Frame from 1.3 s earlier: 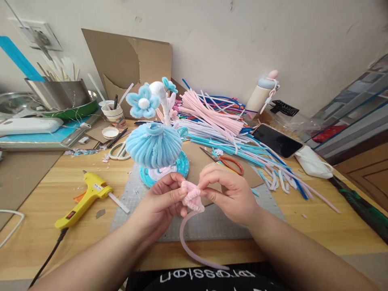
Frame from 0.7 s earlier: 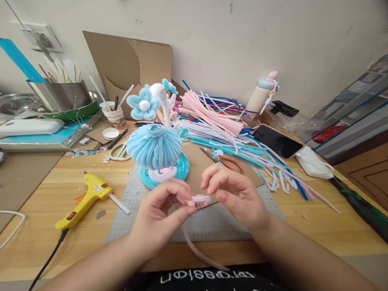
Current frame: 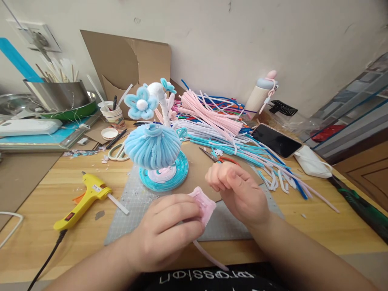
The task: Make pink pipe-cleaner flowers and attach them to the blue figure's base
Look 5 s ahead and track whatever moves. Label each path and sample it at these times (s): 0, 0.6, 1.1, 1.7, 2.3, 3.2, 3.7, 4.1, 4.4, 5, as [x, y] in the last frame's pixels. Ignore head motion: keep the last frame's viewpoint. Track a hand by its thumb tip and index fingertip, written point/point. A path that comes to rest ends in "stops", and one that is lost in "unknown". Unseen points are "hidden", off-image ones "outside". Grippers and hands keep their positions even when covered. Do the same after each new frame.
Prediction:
pink pipe-cleaner flower: [203, 207] [198, 209] [200, 211] [196, 203] [197, 202] [194, 200] [198, 213] [196, 195] [191, 186] [195, 186]
left hand: [191, 227]/[205, 229] [188, 227]/[201, 232] [186, 230]/[201, 236] [189, 220]/[202, 225] [190, 222]/[200, 224] [189, 223]/[202, 224] [188, 235]/[194, 243] [190, 193]/[185, 191] [186, 185]/[181, 182] [190, 188]/[184, 189]
right hand: [228, 169]/[227, 192] [211, 212]/[204, 211] [235, 205]/[221, 209] [209, 200]/[211, 199] [229, 174]/[233, 173] [203, 203]/[203, 206] [223, 161]/[225, 175] [222, 159]/[206, 183] [192, 189]/[192, 188] [193, 187]/[193, 189]

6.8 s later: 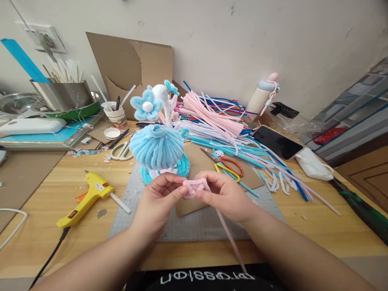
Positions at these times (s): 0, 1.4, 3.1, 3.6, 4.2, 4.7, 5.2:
pink pipe-cleaner flower: [196, 188] [197, 187] hidden hidden outside [232, 210] [215, 181]
yellow hot glue gun: [92, 193] [92, 193] [79, 196] [143, 239] [246, 195] [322, 129] [287, 173]
left hand: [188, 187]/[184, 183] [186, 192]/[187, 192] unknown
right hand: [194, 195]/[193, 191] [200, 194]/[195, 189] [79, 220]/[77, 222] [155, 266]/[147, 259] [260, 211]/[247, 203] [305, 155]/[322, 145] [280, 174]/[281, 174]

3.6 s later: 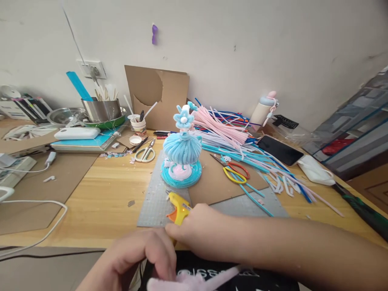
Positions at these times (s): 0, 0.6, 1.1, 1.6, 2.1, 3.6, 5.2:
pink pipe-cleaner flower: hidden [233, 260] [240, 184] [226, 175] [219, 178] [228, 180] [227, 179]
yellow hot glue gun: [179, 207] [251, 182] [305, 135] [285, 170] [356, 192] [290, 177] [293, 200]
right hand: [180, 239]/[173, 235] [263, 199]/[253, 194] [295, 154]/[309, 148] [281, 172]/[282, 173] [333, 196]/[320, 185] [277, 200]/[264, 191] [290, 230]/[278, 216]

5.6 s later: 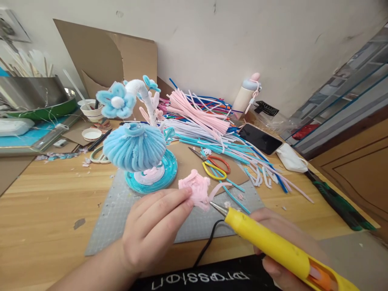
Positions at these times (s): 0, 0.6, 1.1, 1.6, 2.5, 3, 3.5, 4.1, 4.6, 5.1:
pink pipe-cleaner flower: [196, 190] [195, 189] [195, 189] [196, 190] [199, 192] [199, 192] [199, 192] [200, 192] [200, 193] [203, 200]
yellow hot glue gun: [279, 250] [273, 246] [273, 243] [274, 240] [280, 234] [281, 233] [284, 232] [283, 232] [283, 230] [289, 223]
left hand: [179, 212]/[192, 204] [180, 210]/[192, 203] [181, 210]/[192, 203] [180, 207]/[191, 204] [180, 204]/[191, 204] [179, 204]/[190, 204] [180, 205]/[191, 205] [180, 205]/[191, 206] [180, 205]/[191, 207] [180, 210]/[194, 213]
right hand: [267, 270]/[260, 252] [258, 257]/[260, 255] [258, 256]/[255, 254] [261, 254]/[258, 254] [262, 239]/[260, 251] [261, 240]/[259, 251] [263, 235]/[260, 247] [262, 231]/[259, 245] [258, 233]/[259, 246] [275, 230]/[264, 241]

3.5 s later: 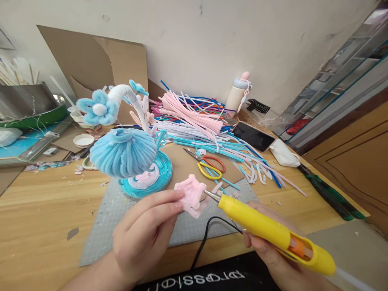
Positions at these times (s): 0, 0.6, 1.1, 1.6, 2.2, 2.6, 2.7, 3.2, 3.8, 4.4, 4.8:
pink pipe-cleaner flower: [191, 195] [191, 195] [191, 196] [194, 202] [198, 211] [198, 212] [199, 213] [200, 215] [201, 218] [214, 234] [207, 214]
yellow hot glue gun: [269, 230] [268, 231] [269, 228] [277, 220] [275, 215] [274, 216] [274, 216] [273, 211] [272, 209] [213, 167] [198, 176]
left hand: [172, 209]/[182, 208] [172, 209]/[182, 210] [172, 209]/[182, 210] [172, 214]/[185, 217] [178, 223]/[187, 226] [176, 223]/[186, 228] [176, 223]/[186, 228] [176, 223]/[187, 228] [176, 228]/[188, 233] [186, 236]/[203, 246] [192, 221]/[192, 221]
right hand: [252, 234]/[251, 246] [251, 230]/[250, 244] [249, 232]/[251, 245] [267, 227]/[257, 239] [270, 223]/[259, 239] [274, 224]/[258, 239] [274, 223]/[259, 240] [273, 220]/[262, 240] [271, 217]/[257, 234] [217, 174]/[210, 179] [216, 169]/[216, 177]

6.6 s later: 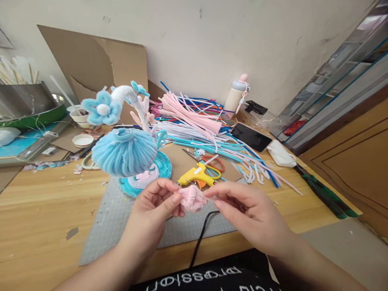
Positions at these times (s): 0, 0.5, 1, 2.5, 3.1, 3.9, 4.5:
pink pipe-cleaner flower: [192, 198] [191, 197] [193, 206] [193, 210] [195, 215] stops
left hand: [183, 195]/[177, 193] [182, 193]/[177, 192] [179, 192]/[183, 195] [200, 223]/[194, 202] [202, 227]/[195, 204] [199, 223]/[195, 200] [196, 224]/[194, 199]
right hand: [214, 202]/[202, 198] [203, 215]/[200, 198] [204, 218]/[205, 197] [205, 220]/[204, 201] [214, 206]/[202, 202] [205, 211]/[199, 203] [200, 211]/[198, 204]

